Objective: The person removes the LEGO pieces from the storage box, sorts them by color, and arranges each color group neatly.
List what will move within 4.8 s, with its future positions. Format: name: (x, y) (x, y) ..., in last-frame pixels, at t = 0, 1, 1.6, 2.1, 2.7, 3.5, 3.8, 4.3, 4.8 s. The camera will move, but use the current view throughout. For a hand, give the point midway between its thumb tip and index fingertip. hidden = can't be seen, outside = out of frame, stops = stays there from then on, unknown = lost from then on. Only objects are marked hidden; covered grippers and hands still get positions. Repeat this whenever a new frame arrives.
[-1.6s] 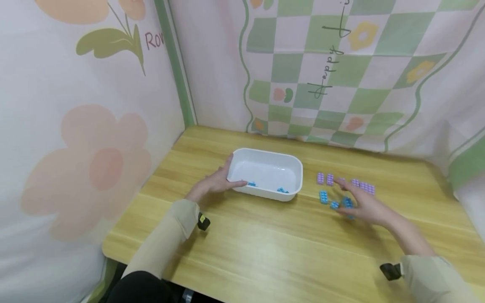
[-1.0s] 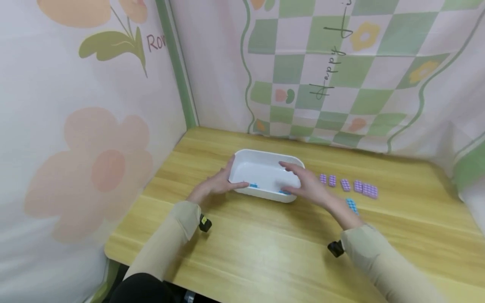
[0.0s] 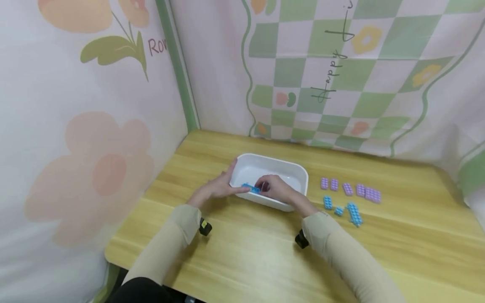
long blue LEGO brick: (252, 189) (258, 189) (260, 188) (261, 189) (262, 191) (294, 190) (327, 200) (380, 218) (387, 230)
right hand: (266, 191) (266, 188) (269, 189) (269, 190) (273, 192) (302, 190) (335, 199) (390, 219) (395, 230)

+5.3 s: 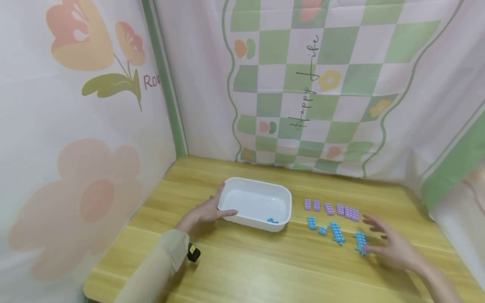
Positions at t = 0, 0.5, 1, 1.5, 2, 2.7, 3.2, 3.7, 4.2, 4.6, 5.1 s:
small blue LEGO brick: (275, 221) (275, 221) (275, 221) (275, 224) (276, 226) (274, 223) (275, 224) (275, 224) (275, 224) (276, 217) (304, 199)
right hand: (371, 232) (319, 198) (285, 204) (279, 210) (287, 224) (284, 218) (282, 219) (288, 226) (284, 225) (281, 220) (306, 200)

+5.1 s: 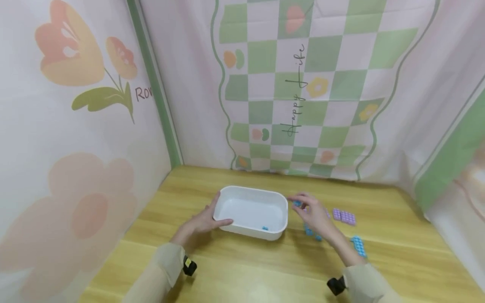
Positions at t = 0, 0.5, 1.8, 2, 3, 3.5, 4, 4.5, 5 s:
small blue LEGO brick: (297, 204) (355, 221) (373, 253) stops
small blue LEGO brick: (265, 228) (265, 228) (265, 228) (265, 228) (265, 228) (265, 227) (257, 224) (256, 219) (258, 215)
right hand: (300, 205) (358, 222) (365, 224) (338, 217) (276, 226) (281, 228) (266, 226) (266, 220) (266, 216)

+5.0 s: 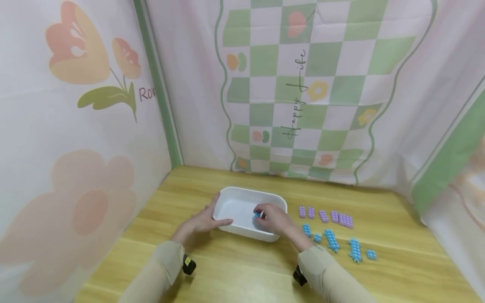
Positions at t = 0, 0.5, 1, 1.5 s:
small blue LEGO brick: (258, 215) (259, 210) (299, 208) (362, 237)
right hand: (265, 217) (266, 213) (306, 208) (369, 236)

